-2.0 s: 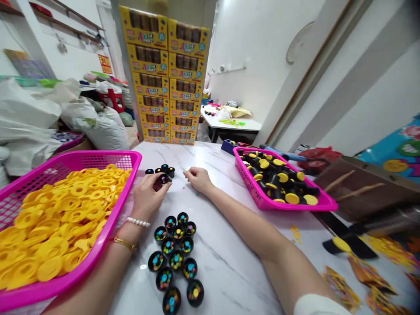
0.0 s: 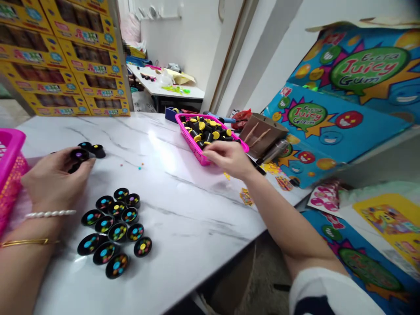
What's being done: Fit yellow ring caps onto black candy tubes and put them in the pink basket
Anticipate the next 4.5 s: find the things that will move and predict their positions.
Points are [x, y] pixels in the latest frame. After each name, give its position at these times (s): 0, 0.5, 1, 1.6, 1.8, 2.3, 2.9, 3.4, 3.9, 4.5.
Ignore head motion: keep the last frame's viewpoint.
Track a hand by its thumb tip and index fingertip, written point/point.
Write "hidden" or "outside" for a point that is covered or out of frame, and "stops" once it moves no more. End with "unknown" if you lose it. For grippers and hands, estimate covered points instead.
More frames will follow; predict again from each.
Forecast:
black candy tube with purple center: [78, 157] [87, 156] [102, 176] [94, 183] [95, 183] [98, 185] [96, 184] [96, 185] stops
left hand: [94, 158]/[90, 149] [105, 159]/[93, 147] [112, 181]/[109, 170] [105, 186]/[102, 176] [105, 187]/[100, 177] [106, 188]/[101, 178] [106, 187]/[102, 179] [106, 186]/[102, 179] [107, 188]/[103, 181] [108, 188]/[105, 181]
right hand: [207, 153]/[205, 157] [261, 193]/[259, 195] [204, 176]/[205, 171] [95, 174]/[97, 173] [134, 154]/[135, 155] [128, 165]/[131, 165] [112, 138]/[106, 138] [123, 145]/[122, 146] [115, 167]/[117, 168] [94, 182]/[90, 184]

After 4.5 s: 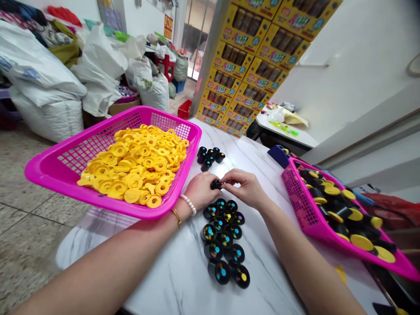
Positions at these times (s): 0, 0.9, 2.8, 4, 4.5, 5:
black candy tube with purple center: [216, 185] [220, 183] [137, 254] [140, 260] stops
yellow ring cap: hidden hidden [143, 180] [137, 262] [137, 261] [143, 261]
left hand: [221, 191]/[221, 184] [219, 193]/[219, 173] [141, 269]/[144, 243] [140, 271]/[143, 259] [143, 268]/[141, 261] [144, 245]/[138, 261]
right hand: [224, 183]/[220, 183] [225, 187]/[222, 180] [136, 184]/[140, 182] [134, 266]/[145, 252] [137, 257]/[148, 250] [140, 252]/[154, 247]

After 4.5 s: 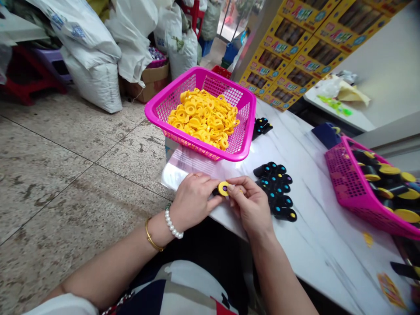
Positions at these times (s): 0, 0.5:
left hand: [223, 195]/[218, 192] [226, 180]/[220, 190]

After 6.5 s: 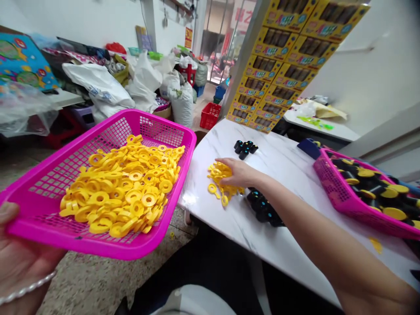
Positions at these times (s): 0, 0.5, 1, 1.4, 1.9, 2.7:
pink basket of yellow ring caps: hidden [165, 154] [253, 78] [277, 108] [268, 125] [227, 134]
right hand: [221, 180]/[216, 161] [231, 176]/[235, 124] [284, 139]/[297, 122] [282, 113]/[299, 111] [253, 127]/[262, 126] [225, 148]/[224, 138]

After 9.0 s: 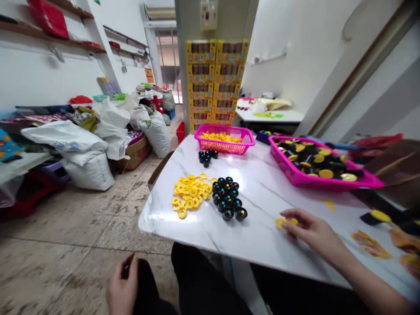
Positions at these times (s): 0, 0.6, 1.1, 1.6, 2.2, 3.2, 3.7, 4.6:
black candy tube with blue center: [228, 214] [228, 214] [229, 216] [237, 241] [240, 245] [242, 246] [241, 246] [251, 180]
yellow ring cap: [282, 222] [271, 220] [270, 221] [268, 227] [240, 239] [241, 241] [241, 241] [252, 173]
left hand: [135, 259]/[133, 257] [242, 222]/[226, 216] [236, 218]/[227, 214] [242, 246]/[239, 232] [242, 247]/[239, 237] [242, 247]/[244, 237] [241, 249]/[241, 244] [236, 264]/[240, 242]
right hand: [278, 223]/[279, 218] [272, 219]/[269, 218] [271, 221]/[270, 220] [266, 222]/[267, 224] [239, 233]/[245, 237] [241, 231]/[248, 237] [236, 231]/[244, 236] [249, 178]/[251, 179]

